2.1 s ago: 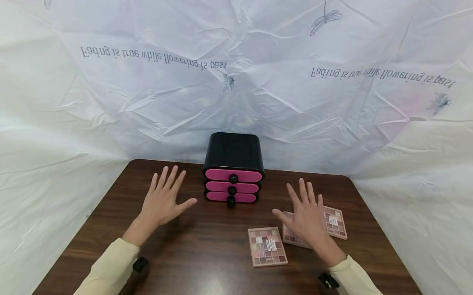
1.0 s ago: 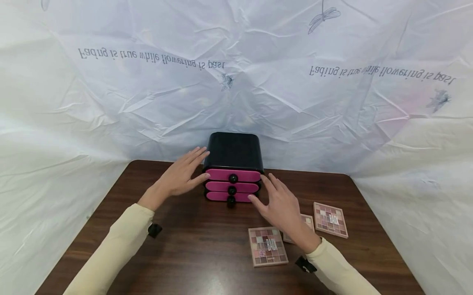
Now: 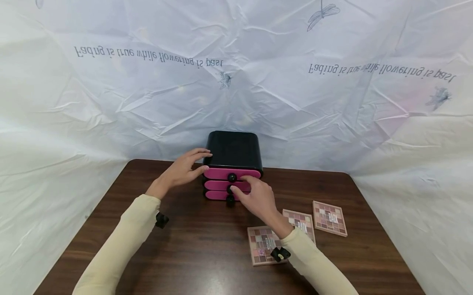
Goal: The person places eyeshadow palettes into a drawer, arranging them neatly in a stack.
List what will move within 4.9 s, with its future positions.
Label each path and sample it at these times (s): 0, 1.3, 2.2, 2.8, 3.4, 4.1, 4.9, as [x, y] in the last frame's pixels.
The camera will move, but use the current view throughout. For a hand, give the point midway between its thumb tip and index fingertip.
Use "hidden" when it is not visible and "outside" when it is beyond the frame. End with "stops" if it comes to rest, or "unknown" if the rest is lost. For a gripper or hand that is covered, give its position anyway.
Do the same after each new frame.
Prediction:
pink drawer with black knob: [232, 174] [232, 176] [232, 183] [231, 185] [232, 191] stops
right hand: [236, 184] [231, 184] [232, 201] [231, 208] [231, 225] [232, 231] [279, 218]

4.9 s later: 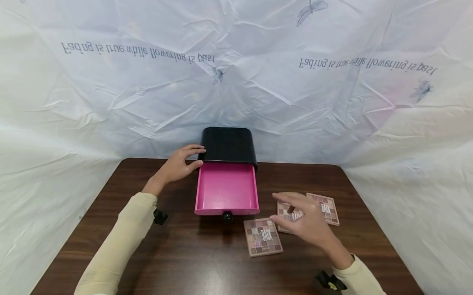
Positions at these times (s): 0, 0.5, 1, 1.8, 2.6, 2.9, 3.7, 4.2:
pink eyeshadow palette: [324, 209] [324, 209] [324, 209] [324, 209] [321, 208] [320, 207] [321, 197] [307, 185]
right hand: [273, 209] [310, 199] [327, 205] [332, 210] [331, 213] [331, 212] [334, 200] [319, 188]

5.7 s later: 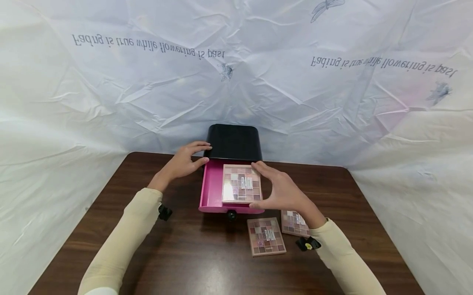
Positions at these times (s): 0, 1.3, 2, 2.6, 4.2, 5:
pink eyeshadow palette: [242, 184] [224, 184] [223, 185] [226, 192] stops
right hand: [252, 185] [233, 184] [232, 185] [237, 181] [307, 203] [307, 217]

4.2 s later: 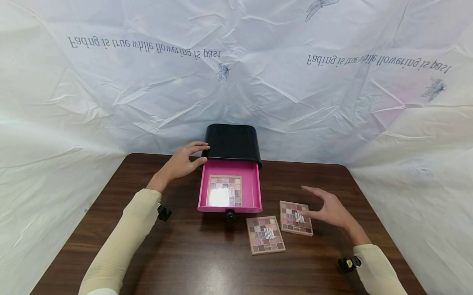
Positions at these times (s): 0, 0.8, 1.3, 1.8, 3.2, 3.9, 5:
pink eyeshadow palette: [296, 218] [296, 218] [296, 217] [295, 217] [292, 194] [280, 182] [241, 182]
right hand: [305, 201] [305, 215] [305, 221] [305, 221] [305, 198] [292, 186] [252, 183]

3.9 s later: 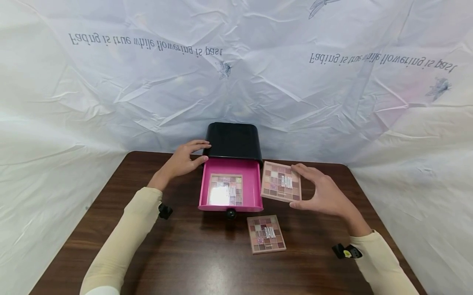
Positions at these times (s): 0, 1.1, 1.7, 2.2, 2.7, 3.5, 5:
pink eyeshadow palette: [282, 182] [242, 181] [230, 183] [226, 185] stops
right hand: [293, 186] [253, 183] [239, 184] [236, 185] [235, 186] [261, 189] [276, 229]

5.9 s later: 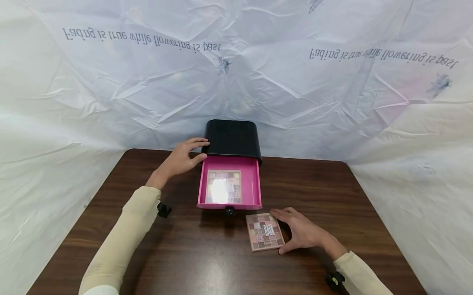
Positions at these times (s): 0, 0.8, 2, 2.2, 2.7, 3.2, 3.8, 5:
pink eyeshadow palette: [265, 232] [271, 223] [290, 193] [290, 190] [281, 182] [258, 180] [233, 179] [223, 185]
right hand: [275, 234] [283, 224] [304, 196] [304, 194] [295, 186] [272, 184] [246, 180] [235, 179]

